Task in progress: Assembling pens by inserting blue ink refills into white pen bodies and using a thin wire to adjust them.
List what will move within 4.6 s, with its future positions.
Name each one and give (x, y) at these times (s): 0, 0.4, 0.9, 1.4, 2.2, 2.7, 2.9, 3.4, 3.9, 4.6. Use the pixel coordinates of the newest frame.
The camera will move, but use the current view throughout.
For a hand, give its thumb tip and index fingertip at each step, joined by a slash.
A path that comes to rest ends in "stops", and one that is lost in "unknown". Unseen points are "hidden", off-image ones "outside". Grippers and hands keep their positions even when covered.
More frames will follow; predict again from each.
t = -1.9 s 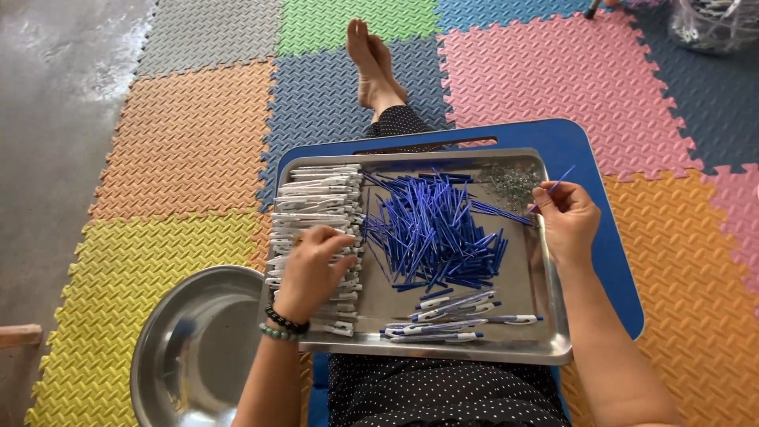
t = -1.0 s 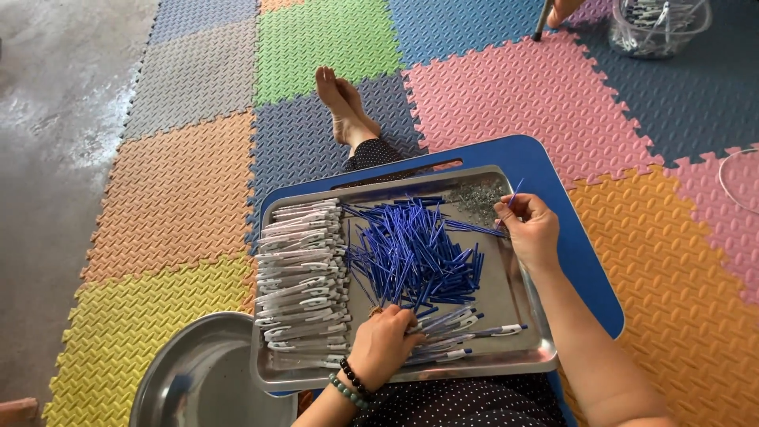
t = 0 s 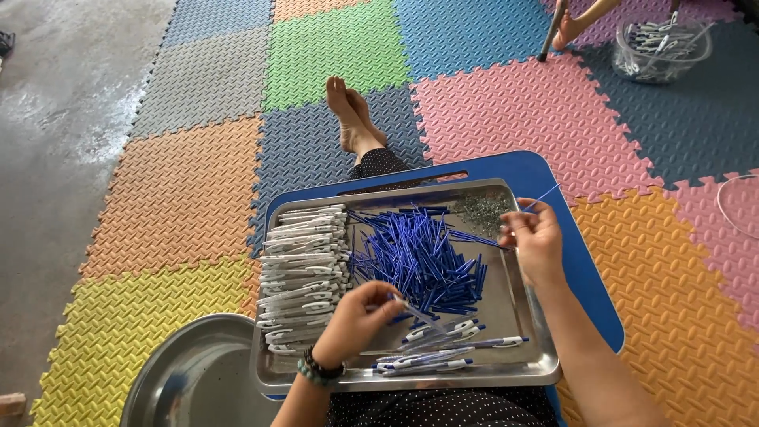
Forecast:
thin blue ink refill: (534, 202) (427, 255) (432, 254) (434, 264) (425, 276) (430, 273) (427, 272) hidden hidden (416, 266)
white and clear pen body: (412, 310) (403, 291) (399, 297) (398, 300) (399, 289) (398, 286) (391, 291) (406, 318) (398, 325) (374, 322)
left hand: (398, 306)/(400, 301) (381, 258)/(389, 251) (389, 272)/(395, 256) (391, 271)/(392, 250) (389, 269)/(390, 249) (382, 264)/(387, 250) (374, 262)/(382, 250) (407, 289)/(415, 284) (400, 289)/(409, 275) (386, 281)/(396, 281)
right hand: (511, 216)/(520, 202) (407, 276)/(410, 270) (416, 266)/(415, 264) (405, 279)/(406, 273) (401, 285)/(401, 279) (408, 277)/(405, 269) (413, 276)/(414, 242) (415, 264)/(415, 273) (439, 245)/(435, 248) (434, 242)/(428, 249)

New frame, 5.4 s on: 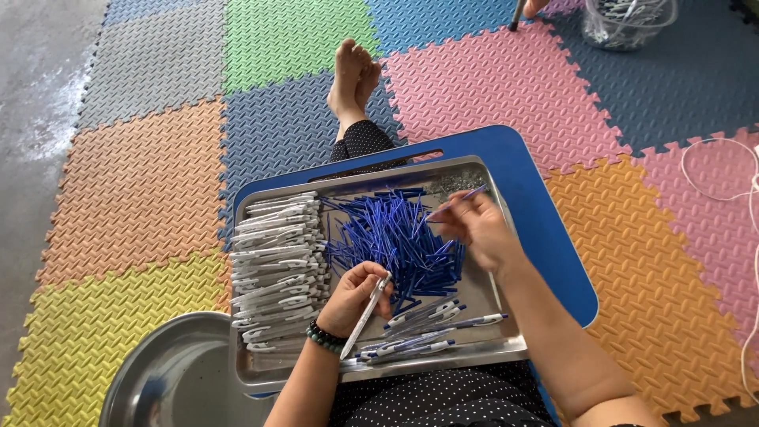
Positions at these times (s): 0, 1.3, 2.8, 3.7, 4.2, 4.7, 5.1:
thin blue ink refill: (457, 202) (512, 178) (448, 212) (430, 236) (430, 241) (430, 252) (426, 260)
white and clear pen body: (365, 316) (276, 251) hidden hidden hidden hidden hidden
left hand: (374, 274)/(383, 272) (297, 264)/(303, 259) (376, 245)/(378, 228) (390, 267)/(387, 241) stops
right hand: (457, 198)/(455, 198) (510, 174)/(505, 177) (446, 215)/(451, 212) (421, 246)/(418, 238) (405, 256)/(410, 250) (396, 265)/(404, 259) (394, 268)/(402, 263)

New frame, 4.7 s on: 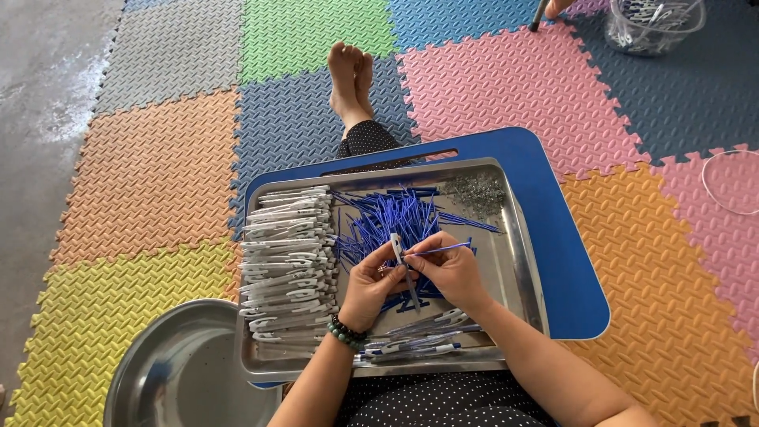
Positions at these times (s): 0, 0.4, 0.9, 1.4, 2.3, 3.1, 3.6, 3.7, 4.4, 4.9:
thin blue ink refill: (439, 249) (435, 256) (436, 240) hidden hidden (437, 228) (504, 183) (505, 180) (533, 185) (529, 184)
white and clear pen body: (406, 272) (404, 272) (395, 273) (408, 295) (409, 296) (392, 299) (378, 295) (379, 295) (283, 237) hidden
left hand: (401, 268)/(394, 240) (401, 266)/(391, 239) (391, 264)/(386, 237) (408, 293)/(411, 264) (410, 292)/(417, 250) (397, 279)/(409, 261) (387, 274)/(399, 261) (388, 274)/(399, 260) (293, 247)/(301, 235) (314, 247)/(319, 229)
right hand: (404, 260)/(412, 254) (402, 263)/(411, 259) (414, 257)/(436, 211) (417, 242)/(415, 251) (421, 249)/(417, 243) (432, 236)/(426, 239) (481, 189)/(487, 197) (484, 188)/(489, 192) (513, 185)/(510, 188) (512, 183)/(504, 186)

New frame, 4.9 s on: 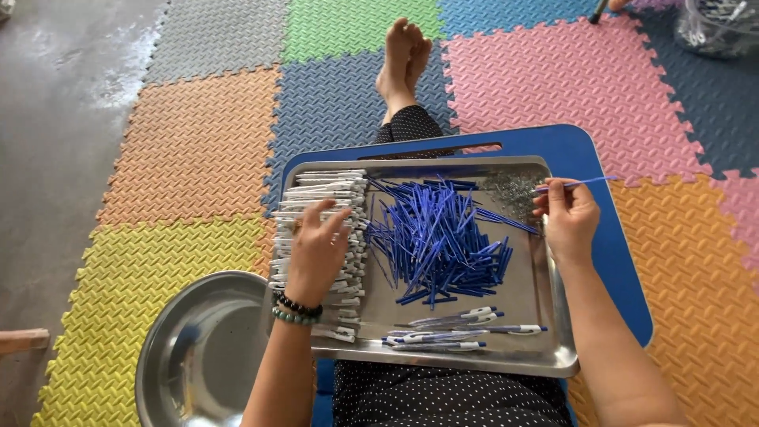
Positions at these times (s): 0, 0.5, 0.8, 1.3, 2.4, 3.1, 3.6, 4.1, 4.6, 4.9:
thin blue ink refill: (575, 183) (572, 179) (574, 175) (477, 223) (461, 257) (456, 230) (471, 236) (469, 246) (467, 228) (465, 241)
white and clear pen body: hidden hidden (461, 313) (422, 249) (427, 260) (428, 273) (438, 297) (429, 291) stops
left hand: (344, 227)/(350, 211) (442, 315)/(437, 317) (453, 316)/(449, 311) (418, 250)/(417, 227) (426, 261)/(421, 239) (427, 271)/(430, 250) (438, 300)/(446, 280) (428, 289)/(438, 261) (428, 297)/(440, 275) (428, 293)/(436, 268)
right hand: (557, 180)/(547, 183) (554, 176)/(545, 181) (553, 175)/(546, 177) (443, 236)/(449, 231) (431, 250)/(431, 249) (458, 225)/(456, 201) (499, 196)/(486, 201) (494, 201)/(484, 207) (481, 210)/(476, 218) (451, 233)/(441, 242)

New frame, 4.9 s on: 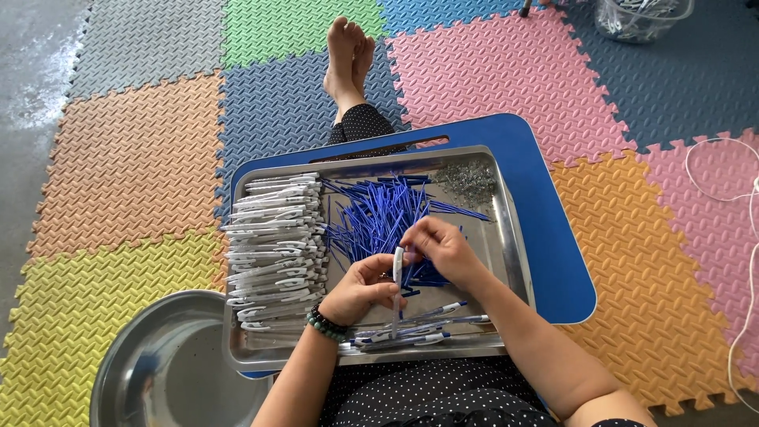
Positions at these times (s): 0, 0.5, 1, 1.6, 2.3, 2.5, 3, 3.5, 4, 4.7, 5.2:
thin blue ink refill: (425, 235) (424, 255) (452, 218) (482, 176) (505, 174) (504, 173) (503, 176) (502, 176) (482, 194) (459, 194) (426, 220)
white and clear pen body: (396, 291) (379, 281) (364, 273) (376, 272) (271, 241) (272, 239) hidden hidden hidden hidden hidden
white and clear pen body: hidden hidden hidden hidden hidden hidden hidden hidden hidden (419, 271) (358, 230)
left hand: (395, 289)/(401, 265) (382, 267)/(389, 247) (367, 257)/(372, 258) (371, 259)/(370, 227) (270, 251)/(277, 243) (272, 250)/(276, 239) (187, 218)/(213, 197) (206, 215)/(241, 197) (403, 309)/(400, 309) (419, 278)/(421, 272) (347, 231)/(335, 230)
right hand: (410, 228)/(402, 238) (417, 226)/(419, 237) (400, 250)/(407, 250) (478, 172)/(487, 174) (506, 174)/(501, 180) (505, 174)/(499, 181) (503, 176)/(499, 182) (503, 174)/(497, 176) (485, 180)/(470, 190) (445, 201)/(437, 206) (413, 230)/(412, 233)

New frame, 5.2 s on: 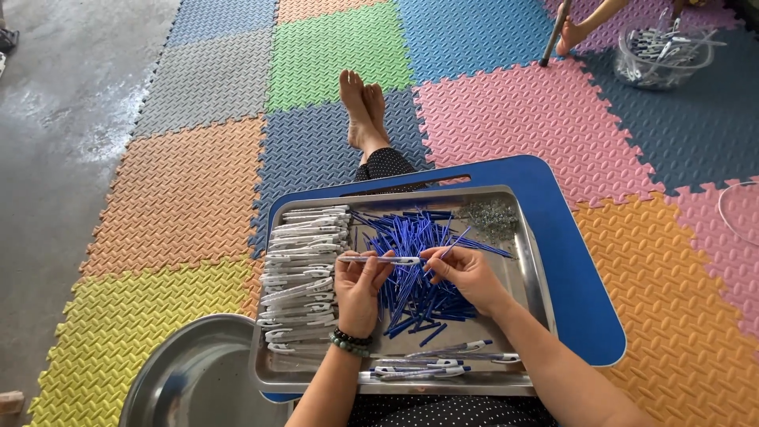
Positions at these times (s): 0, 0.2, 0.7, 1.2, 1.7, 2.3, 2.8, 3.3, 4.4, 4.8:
thin blue ink refill: (446, 250) (453, 243) (448, 251) (441, 261) (447, 275) (442, 292) (447, 254) hidden hidden hidden
white and clear pen body: (379, 259) (394, 265) (418, 307) (411, 296) (412, 294) (413, 294) (404, 293) (413, 308) (410, 324) (395, 315)
left hand: (369, 259)/(358, 257) (386, 266)/(374, 266) (417, 296)/(420, 276) (402, 283)/(404, 261) (409, 288)/(405, 259) (411, 290)/(402, 261) (399, 283)/(395, 256) (411, 304)/(413, 275) (408, 308)/(415, 284) (398, 297)/(408, 289)
right hand: (433, 260)/(432, 263) (438, 254)/(438, 254) (430, 267)/(431, 265) (420, 271)/(423, 264) (410, 284)/(418, 278) (412, 289)/(416, 285) (425, 276)/(432, 247) (430, 266)/(414, 261) (421, 269)/(421, 259) (420, 277)/(409, 278)

